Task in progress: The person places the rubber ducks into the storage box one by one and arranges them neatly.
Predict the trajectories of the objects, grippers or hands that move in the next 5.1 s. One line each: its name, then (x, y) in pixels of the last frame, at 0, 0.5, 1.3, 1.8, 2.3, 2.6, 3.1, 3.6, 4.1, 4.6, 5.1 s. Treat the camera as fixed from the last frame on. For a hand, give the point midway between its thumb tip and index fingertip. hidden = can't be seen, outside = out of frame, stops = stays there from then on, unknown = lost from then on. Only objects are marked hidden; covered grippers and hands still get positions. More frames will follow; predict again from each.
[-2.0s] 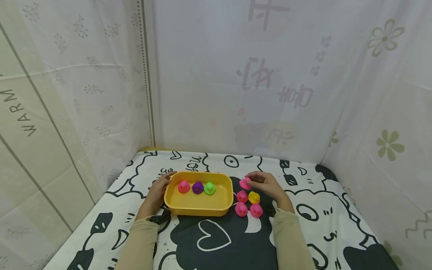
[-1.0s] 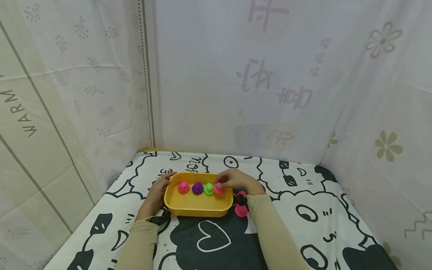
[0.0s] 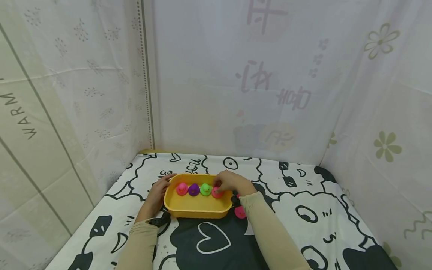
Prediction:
right hand: (209, 191) (210, 190) (210, 182) (213, 179) (223, 178) (231, 183) (236, 192) (237, 195) (237, 198) stops

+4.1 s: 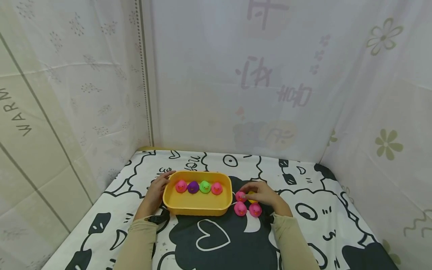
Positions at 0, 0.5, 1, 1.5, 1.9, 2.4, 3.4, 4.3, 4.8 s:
pink rubber duck: (240, 197) (240, 196) (241, 196) (240, 195) (240, 195) (240, 194) (238, 186) (234, 173) (195, 181)
right hand: (237, 196) (236, 197) (236, 197) (235, 196) (236, 195) (237, 193) (234, 185) (228, 171) (187, 180)

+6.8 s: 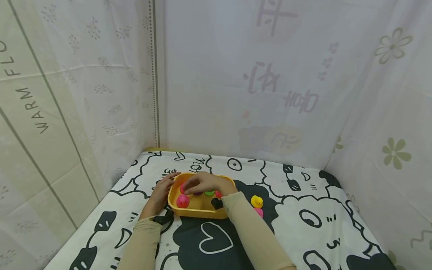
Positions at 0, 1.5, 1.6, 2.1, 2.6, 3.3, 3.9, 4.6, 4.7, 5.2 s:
right hand: (178, 192) (219, 187) (225, 186) (251, 191) (255, 197) (254, 201) (253, 198) stops

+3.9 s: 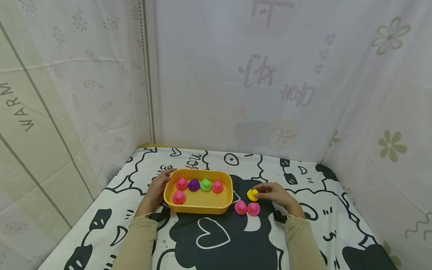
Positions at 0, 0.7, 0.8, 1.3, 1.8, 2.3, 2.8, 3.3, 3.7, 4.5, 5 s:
yellow rubber duck: (252, 195) (252, 194) (252, 195) (252, 194) (252, 192) (248, 189) (242, 183) (228, 180) (217, 178) (193, 186) (192, 197)
right hand: (250, 193) (249, 193) (249, 193) (249, 193) (248, 190) (244, 187) (237, 182) (224, 178) (212, 177) (186, 185) (183, 197)

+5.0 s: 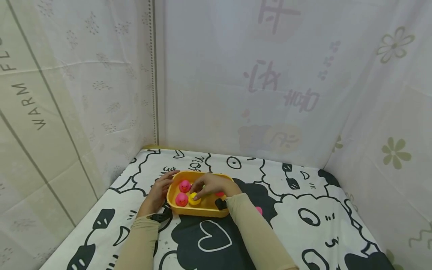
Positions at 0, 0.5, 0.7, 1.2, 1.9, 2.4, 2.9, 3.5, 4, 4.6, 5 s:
right hand: (186, 198) (187, 200) (187, 198) (210, 187) (238, 203) (238, 210) (238, 211) (238, 211) (238, 210) stops

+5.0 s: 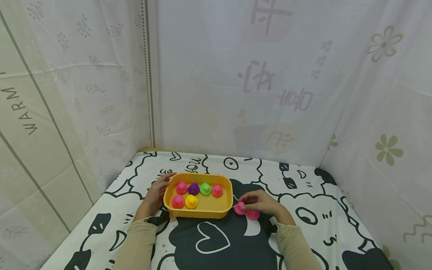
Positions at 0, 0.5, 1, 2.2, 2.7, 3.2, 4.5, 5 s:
pink rubber duck: (240, 208) (241, 206) (240, 201) (215, 191) (209, 198) (208, 204) stops
right hand: (236, 207) (237, 204) (236, 199) (208, 189) (201, 197) (201, 202) (202, 195) (217, 189)

